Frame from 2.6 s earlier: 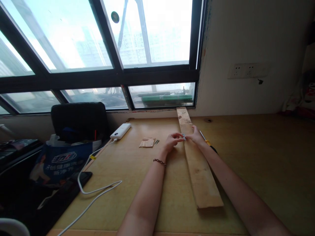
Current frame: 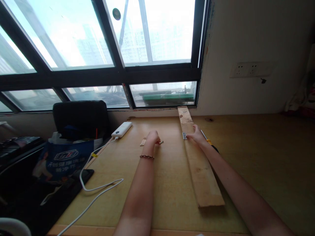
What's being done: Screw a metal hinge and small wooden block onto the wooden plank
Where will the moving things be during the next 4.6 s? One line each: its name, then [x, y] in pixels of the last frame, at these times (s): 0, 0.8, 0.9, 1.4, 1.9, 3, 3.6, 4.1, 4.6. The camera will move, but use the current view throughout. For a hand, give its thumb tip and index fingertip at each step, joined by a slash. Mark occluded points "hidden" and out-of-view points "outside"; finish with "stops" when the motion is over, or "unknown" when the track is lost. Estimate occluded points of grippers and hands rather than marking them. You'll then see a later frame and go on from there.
small metal hinge: [185, 136] [185, 136] [185, 136] [185, 136] [184, 136] [186, 137] [183, 136] [146, 138] [150, 140]
right hand: [187, 135]/[192, 126] [187, 135]/[192, 126] [186, 135]/[192, 126] [187, 134]/[192, 126] [187, 135]/[192, 126] [186, 134]/[192, 126] [186, 134]/[192, 125] [212, 145]/[215, 136] [212, 151]/[214, 140]

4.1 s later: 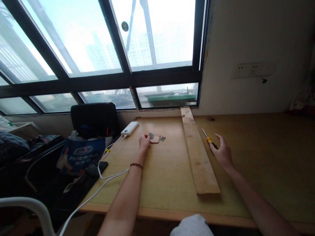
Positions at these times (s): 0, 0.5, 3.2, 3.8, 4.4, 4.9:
yellow and black screwdriver: [210, 141] [211, 142] [211, 142] [210, 142] [210, 142] [200, 143]
long wooden plank: [198, 151] [198, 151] [136, 142] [134, 142] stops
left hand: [150, 137]/[151, 137] [152, 137]/[152, 138] [134, 137]/[134, 141] unknown
right hand: [211, 142]/[215, 134] [211, 147]/[213, 138] [205, 146]/[205, 139] [207, 145]/[208, 139] [212, 148]/[215, 146] [206, 147]/[204, 150]

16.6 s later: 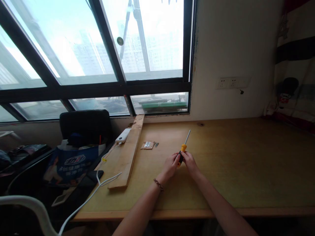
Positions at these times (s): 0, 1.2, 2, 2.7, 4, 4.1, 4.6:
yellow and black screwdriver: [184, 149] [214, 147] stops
left hand: [180, 156]/[183, 160] [174, 155]/[171, 162] [168, 152]/[166, 158] [158, 146]/[157, 146] [160, 147]/[159, 148] stops
right hand: [181, 151]/[179, 153] [213, 149]/[216, 150] [213, 148]/[217, 146] [194, 151]/[192, 152] stops

